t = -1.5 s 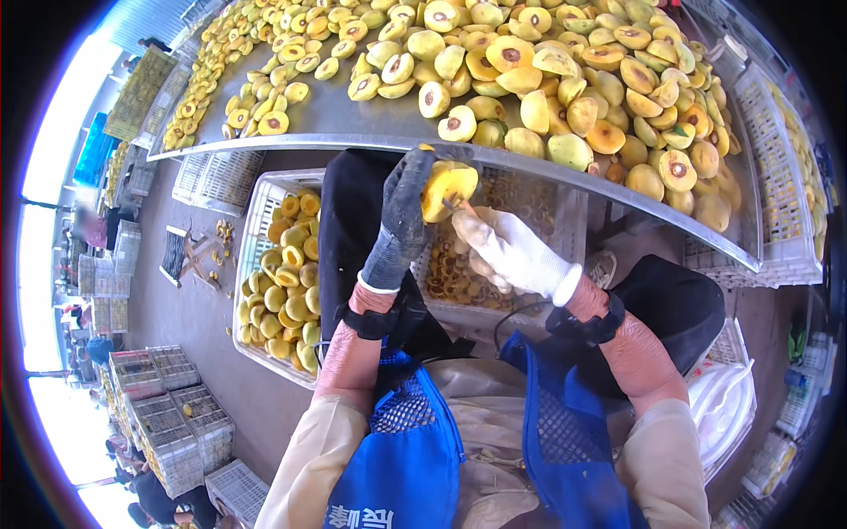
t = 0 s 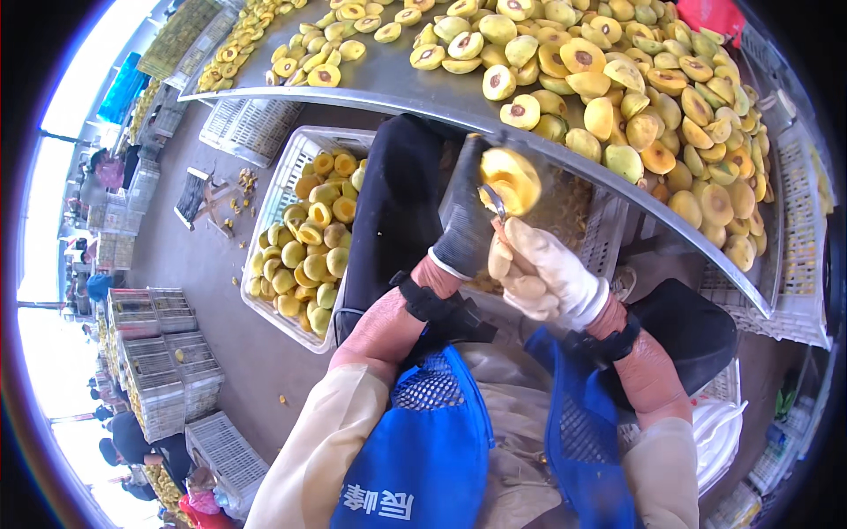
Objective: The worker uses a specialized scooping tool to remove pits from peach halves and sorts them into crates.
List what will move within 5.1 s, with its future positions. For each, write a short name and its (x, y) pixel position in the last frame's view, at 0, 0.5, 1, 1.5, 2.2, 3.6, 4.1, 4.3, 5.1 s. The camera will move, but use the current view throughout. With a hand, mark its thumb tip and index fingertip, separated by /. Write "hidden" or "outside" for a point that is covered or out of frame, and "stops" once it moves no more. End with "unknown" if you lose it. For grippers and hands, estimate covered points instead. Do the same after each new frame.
pit scooping tool with wooden handle: (499, 216) (526, 201) (551, 195) (551, 192) (537, 177) (522, 194) (515, 212) (511, 214) (496, 213)
yellow peach half: (498, 83) (498, 83) (504, 91) (490, 87) (516, 151) (513, 169) (516, 188) (512, 190) (486, 161)
left hand: (457, 146)/(485, 142) (366, 92)/(361, 82) (500, 96)/(502, 74) (484, 93)/(488, 77) (489, 123)/(526, 120) (483, 145)/(500, 131) (498, 143)/(494, 122) (492, 147)/(507, 134) (438, 130)/(470, 119)
right hand: (518, 220)/(505, 273) (530, 202)/(506, 226) (553, 211)/(566, 198) (551, 206)/(562, 197) (542, 200)/(545, 203) (521, 210)/(514, 236) (521, 228)/(511, 266) (523, 226)/(515, 272) (513, 232)/(503, 280)

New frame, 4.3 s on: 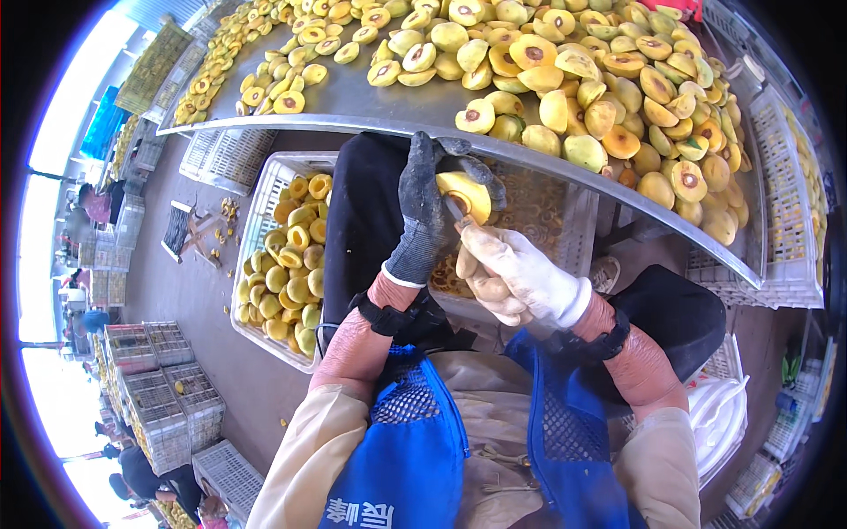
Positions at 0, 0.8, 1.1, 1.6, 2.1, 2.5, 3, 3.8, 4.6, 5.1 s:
pit scooping tool with wooden handle: (462, 220) (446, 221) (483, 207) (502, 184) (515, 160) (505, 169) (495, 178) (490, 192) (462, 221) (472, 213)
yellow peach half: (463, 196) (429, 171) hidden hidden hidden hidden hidden hidden hidden hidden
yellow peach half: (475, 116) (475, 116) (475, 116) (475, 119) (476, 108) (482, 149) (485, 158) (473, 169) (474, 196) (420, 150)
left hand: (439, 156)/(456, 141) (386, 146)/(418, 132) (282, 127)/(283, 118) (481, 132)/(464, 111) (469, 115)/(467, 91) (495, 170)/(469, 121) (500, 169)/(475, 129) (475, 173)/(462, 126) (419, 150)/(468, 146) (383, 136)/(407, 117)
right hand: (475, 230)/(474, 276) (465, 237)/(462, 285) (494, 208)/(472, 245) (509, 189)/(486, 222) (512, 176)/(497, 195) (504, 186)/(510, 198) (491, 201)/(507, 207) (491, 213)/(486, 241) (476, 236)/(473, 280) (486, 224)/(475, 273)

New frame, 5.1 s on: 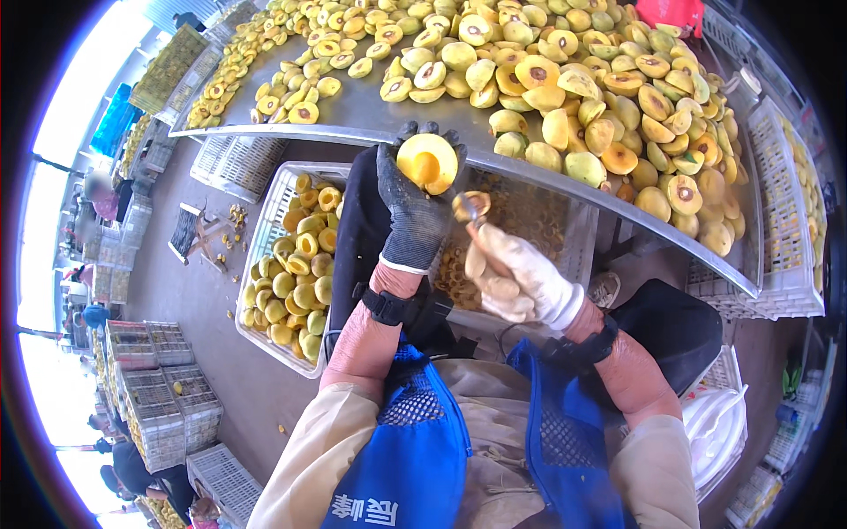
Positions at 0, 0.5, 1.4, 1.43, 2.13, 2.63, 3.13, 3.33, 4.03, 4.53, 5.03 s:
pit scooping tool with wooden handle: (475, 222) (484, 202) (519, 169) (520, 170) (582, 141) (588, 144) (575, 148) (574, 150) (531, 164) (500, 195) (492, 205)
greenish-yellow peach half: (511, 145) (511, 145) hidden hidden (509, 134) (521, 134) (538, 164) (538, 160) (474, 171) (486, 177) (479, 181)
left hand: (393, 149)/(415, 131) (305, 120)/(297, 115) (511, 154)/(519, 139) (511, 155)/(516, 140) (510, 154)/(498, 120) (507, 147)/(506, 110) (475, 178)/(479, 155) (488, 174)/(484, 139) (498, 197)/(453, 144) (495, 184)/(473, 152) (465, 181)/(445, 150)
right hand: (488, 233)/(477, 279) (494, 210)/(478, 249) (525, 177)/(503, 215) (525, 178)/(503, 216) (593, 147)/(559, 175) (566, 156)/(559, 164) (549, 170)/(547, 162) (537, 179)/(544, 161) (534, 186)/(522, 192) (498, 217)/(518, 217) (487, 228)/(499, 226)

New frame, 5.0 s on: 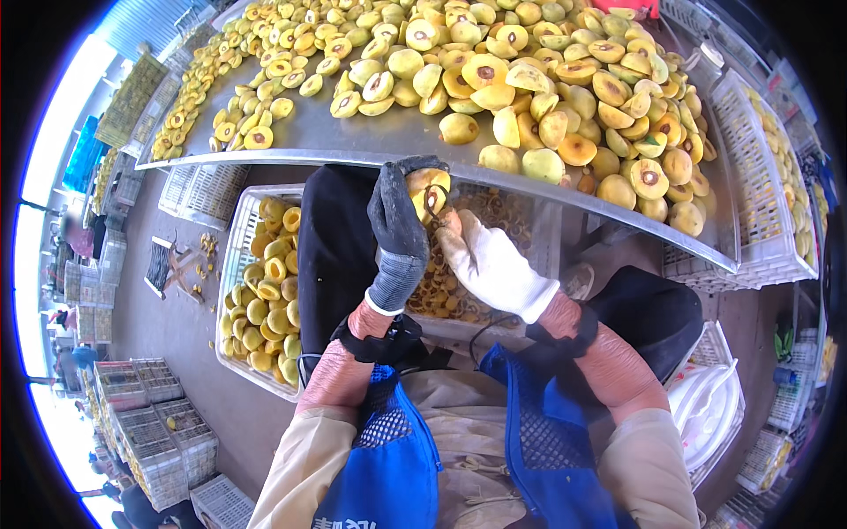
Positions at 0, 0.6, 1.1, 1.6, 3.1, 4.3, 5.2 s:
pit scooping tool with wooden handle: (445, 216) (440, 229) (429, 239) (426, 239) (422, 259) (466, 216) (467, 185)
greenish-yellow peach half: (427, 193) (429, 207) (420, 213) (424, 214) (434, 220) hidden hidden
yellow peach half: (458, 128) (458, 128) (458, 128) (458, 128) (458, 128) (458, 128) (440, 160)
left hand: (416, 194)/(393, 165) (412, 202)/(406, 161) (395, 190)/(388, 166) (386, 189)/(382, 171) (426, 204)/(415, 169) (440, 136)/(425, 115) (442, 179)/(434, 139)
right hand: (442, 240)/(454, 235) (442, 245)/(446, 261) (434, 254)/(432, 280) (433, 255)/(431, 288) (442, 253)/(439, 302) (476, 202)/(451, 237) (464, 202)/(461, 228)

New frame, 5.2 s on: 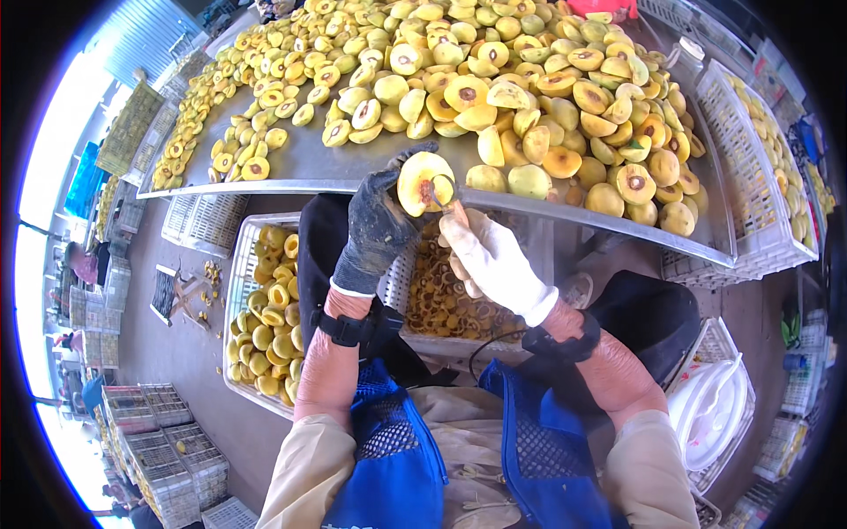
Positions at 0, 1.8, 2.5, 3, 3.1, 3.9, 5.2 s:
pit scooping tool with wooden handle: (451, 208) (430, 266) (462, 235) (516, 92) (526, 90) (394, 166) (399, 224)
yellow peach half: (425, 184) (352, 191) hidden hidden hidden hidden hidden
large orange-yellow peach half: (466, 93) (466, 93) (466, 93) (466, 93) (466, 93) (397, 169) (414, 206)
left hand: (429, 203)/(418, 164) (356, 193)/(333, 171) (317, 182)/(319, 163) (371, 187)/(380, 170) (374, 188)/(384, 171) (351, 187)/(354, 153) (390, 210)/(360, 184)
right hand: (448, 225)/(449, 249) (432, 279)/(448, 306) (446, 254)/(467, 238) (516, 110)/(522, 80) (517, 108)/(531, 88) (387, 178)/(393, 189) (394, 249)/(411, 245)

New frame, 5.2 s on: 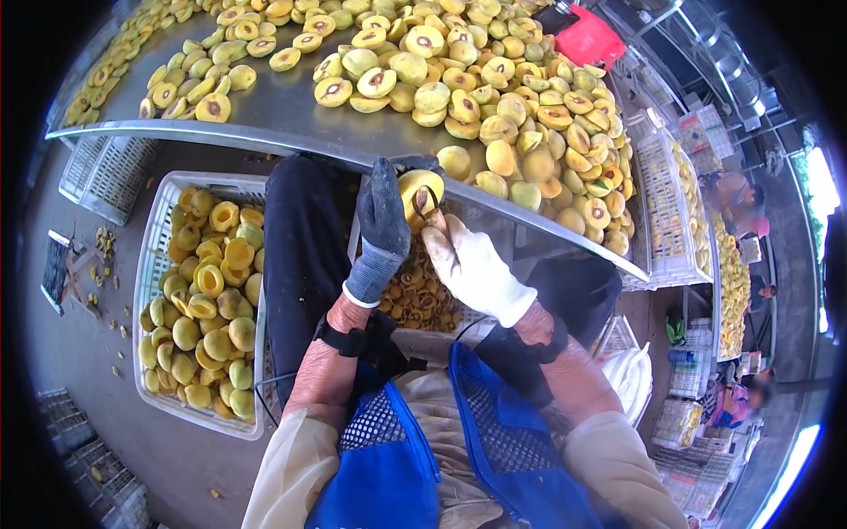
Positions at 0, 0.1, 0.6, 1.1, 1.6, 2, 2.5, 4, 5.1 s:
pit scooping tool with wooden handle: (434, 216) (436, 224) (434, 218) (440, 235) (445, 247) (455, 257) (459, 255) (454, 271) (514, 172)
large orange-yellow peach half: (420, 196) (420, 206) (417, 199) (437, 210) (446, 220) (457, 228) (462, 225) (463, 245) hidden
left hand: (407, 196)/(385, 160) (410, 201)/(395, 160) (412, 195)/(393, 162) (430, 196)/(397, 157) (424, 182)/(433, 180) (441, 202)/(435, 180) (461, 217)/(439, 169) (443, 225)/(450, 186) (177, 167)/(177, 144)
right hand: (429, 241)/(439, 239) (433, 249)/(440, 255) (438, 229)/(428, 264) (434, 257)/(428, 274) (457, 256)/(457, 300) (462, 268)/(458, 312) (470, 265)/(465, 309) (472, 277)/(466, 319) (486, 193)/(505, 181)

